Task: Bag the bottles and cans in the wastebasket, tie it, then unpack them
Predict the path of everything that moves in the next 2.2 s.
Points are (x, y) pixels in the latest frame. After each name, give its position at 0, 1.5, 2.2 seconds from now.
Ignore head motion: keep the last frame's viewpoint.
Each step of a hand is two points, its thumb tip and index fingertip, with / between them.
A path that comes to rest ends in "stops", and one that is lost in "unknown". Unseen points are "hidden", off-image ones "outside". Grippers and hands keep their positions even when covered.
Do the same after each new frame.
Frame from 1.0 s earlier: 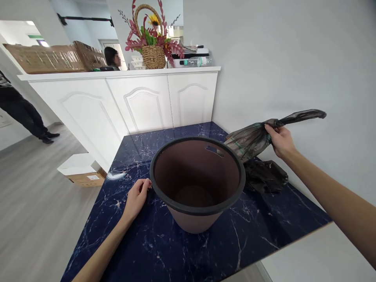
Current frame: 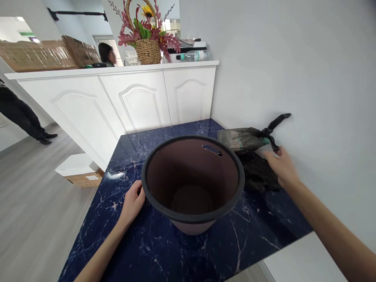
black bin liner: (261, 174) (261, 174) (260, 182)
right hand: (262, 149)/(270, 143) (245, 185)/(247, 175) (260, 198)/(251, 190)

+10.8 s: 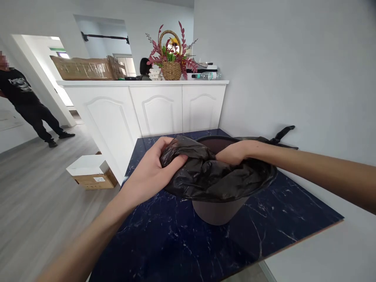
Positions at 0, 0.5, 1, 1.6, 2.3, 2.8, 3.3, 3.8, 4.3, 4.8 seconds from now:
mauve plastic wastebasket: (220, 196) (220, 196) (220, 196) (220, 196) (219, 187) (262, 187) (283, 184) (300, 181) stops
black bin liner: (214, 172) (220, 160) (225, 162) (227, 170) (222, 179) (273, 166) (287, 160) (301, 155) stops
left hand: (188, 152)/(185, 148) (180, 134)/(184, 143) (191, 154)/(188, 154) (187, 187)/(193, 188) (196, 188)/(180, 151) (197, 190)/(192, 169) (192, 188)/(190, 176) (192, 191)/(193, 178) (181, 183)/(181, 173) (181, 184)/(183, 173)

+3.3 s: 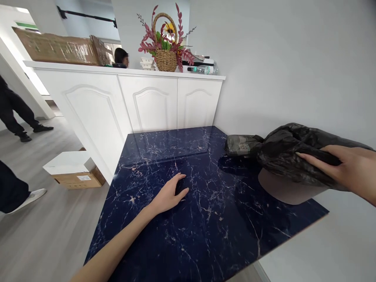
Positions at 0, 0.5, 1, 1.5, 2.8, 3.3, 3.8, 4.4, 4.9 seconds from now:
translucent black trash bag: (243, 146) (243, 146) (243, 146) (243, 146) (243, 146) (243, 146) (243, 146) (243, 146) (236, 143)
mauve plastic wastebasket: (279, 182) (291, 178) stops
black bin liner: (280, 158) (286, 152) stops
left hand: (189, 189)/(187, 176) (189, 192)/(189, 178) (177, 183)/(176, 172) (176, 185)/(178, 173) stops

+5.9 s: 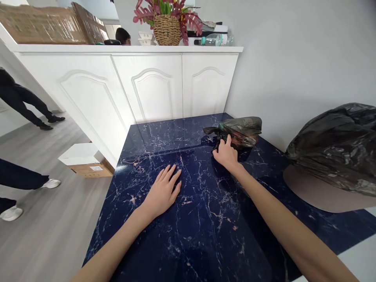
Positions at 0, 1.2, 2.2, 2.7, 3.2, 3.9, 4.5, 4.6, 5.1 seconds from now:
translucent black trash bag: (239, 132) (193, 155) (193, 162) (192, 163) (190, 189) (191, 197) (187, 195) (187, 198) (186, 205)
clear water bottle with teal cap: hidden hidden hidden hidden hidden (180, 197) (133, 201) (123, 202) (57, 208)
left hand: (180, 185)/(182, 171) (180, 182)/(179, 173) (175, 179)/(173, 176) (162, 181)/(156, 181) (153, 224)/(148, 217) (163, 175)/(162, 177) (173, 200)/(170, 197) (165, 207)/(162, 210) outside/(4, 165)
right hand: (214, 149)/(217, 143) (196, 182)/(197, 179) (203, 176)/(209, 182) (214, 166)/(212, 165) (221, 209)/(226, 198) (221, 201)/(233, 190) (215, 220)/(223, 195) (218, 214)/(225, 193) (224, 214)/(227, 200)

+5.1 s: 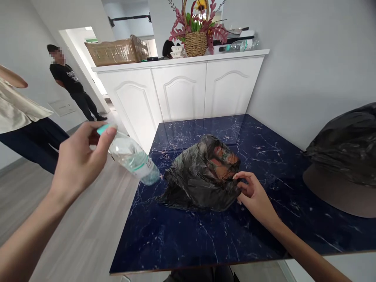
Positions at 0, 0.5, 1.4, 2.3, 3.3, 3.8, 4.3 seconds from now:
translucent black trash bag: (201, 175) (201, 177) (204, 171) (215, 164) (226, 175) (215, 178) (217, 174)
clear water bottle with teal cap: (132, 156) (153, 141) (155, 140) stops
orange soda can: hidden hidden hidden hidden (204, 161) (145, 162) (149, 158)
left hand: (115, 131)/(113, 131) (152, 123)/(147, 127) (197, 216)/(204, 215) (211, 178)/(215, 174) (212, 177)/(210, 155) (156, 163)/(145, 158) (156, 160)/(140, 156)
right hand: (232, 189)/(235, 180) (235, 192)/(233, 181) (237, 182)/(242, 172) (260, 185)/(264, 167) (267, 174)/(275, 165) (258, 186)/(264, 175) (247, 186)/(240, 178)

